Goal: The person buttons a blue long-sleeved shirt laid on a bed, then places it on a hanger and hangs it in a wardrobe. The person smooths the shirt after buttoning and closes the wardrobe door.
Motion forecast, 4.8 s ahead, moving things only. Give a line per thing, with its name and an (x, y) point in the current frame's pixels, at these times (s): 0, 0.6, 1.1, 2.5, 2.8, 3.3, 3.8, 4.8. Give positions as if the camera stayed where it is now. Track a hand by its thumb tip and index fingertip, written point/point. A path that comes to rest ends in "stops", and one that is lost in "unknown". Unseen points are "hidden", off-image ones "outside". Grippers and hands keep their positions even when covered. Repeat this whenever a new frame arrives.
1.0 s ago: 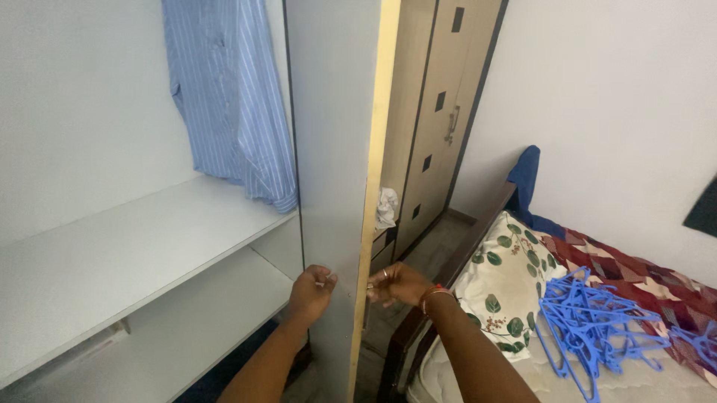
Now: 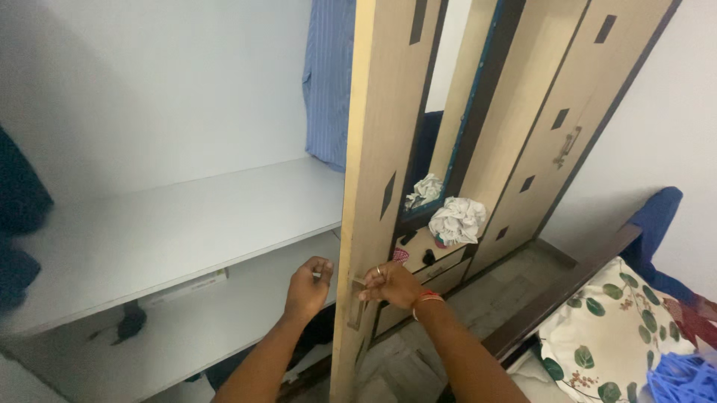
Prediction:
light wood wardrobe door with black squares: (379, 185) (354, 181) (351, 179) (341, 165) (340, 165) stops
left hand: (331, 263)/(330, 267) (285, 246)/(291, 254) (266, 239)/(264, 235) (261, 234)/(255, 235) (260, 235)/(252, 238) (225, 275)/(227, 284) (120, 393)/(106, 394) outside
right hand: (358, 297)/(366, 294) (310, 275)/(322, 279) (284, 267)/(287, 261) (275, 280)/(269, 255) (274, 284)/(268, 256) (251, 319)/(250, 312) outside/(155, 396) outside

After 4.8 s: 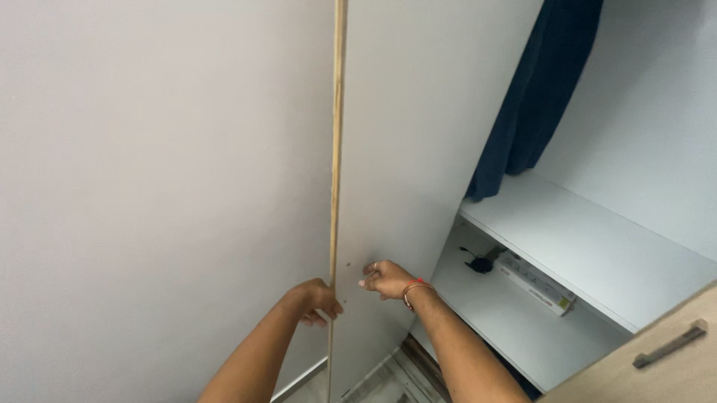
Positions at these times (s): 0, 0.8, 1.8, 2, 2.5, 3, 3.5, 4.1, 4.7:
plain light wood wardrobe door: (403, 168) (414, 168) (485, 202) (516, 215) (564, 224) (595, 227) (603, 213) (602, 204) (595, 191)
left hand: (338, 305)/(337, 310) (335, 241)/(344, 245) (423, 280)/(426, 296) (447, 292)/(451, 308) (505, 309)/(507, 324) (556, 319)/(552, 332) (593, 318)/(577, 327) (615, 306)/(589, 314) (623, 302)/(598, 305)
right hand: (361, 283)/(366, 274) (378, 278)/(381, 273) (434, 342)/(455, 310) (457, 353)/(462, 326) (508, 353)/(508, 344) (562, 362)/(564, 365) (619, 353)/(612, 345) (649, 343)/(636, 331) (654, 351)/(641, 332)

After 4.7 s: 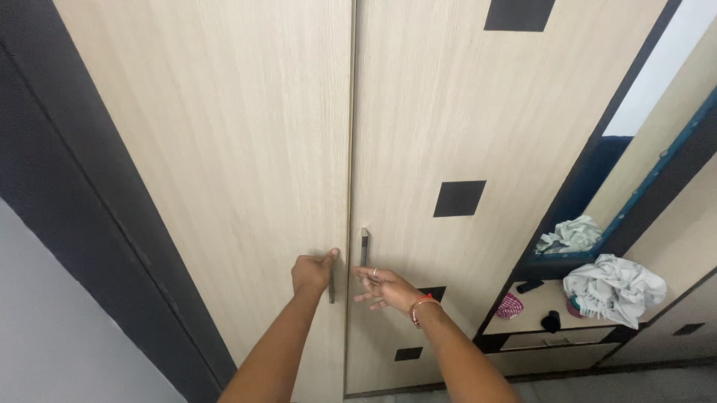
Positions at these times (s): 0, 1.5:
left hand: (337, 251)/(328, 263) (394, 308)/(395, 308)
right hand: (365, 281)/(356, 267) (424, 322)/(426, 316)

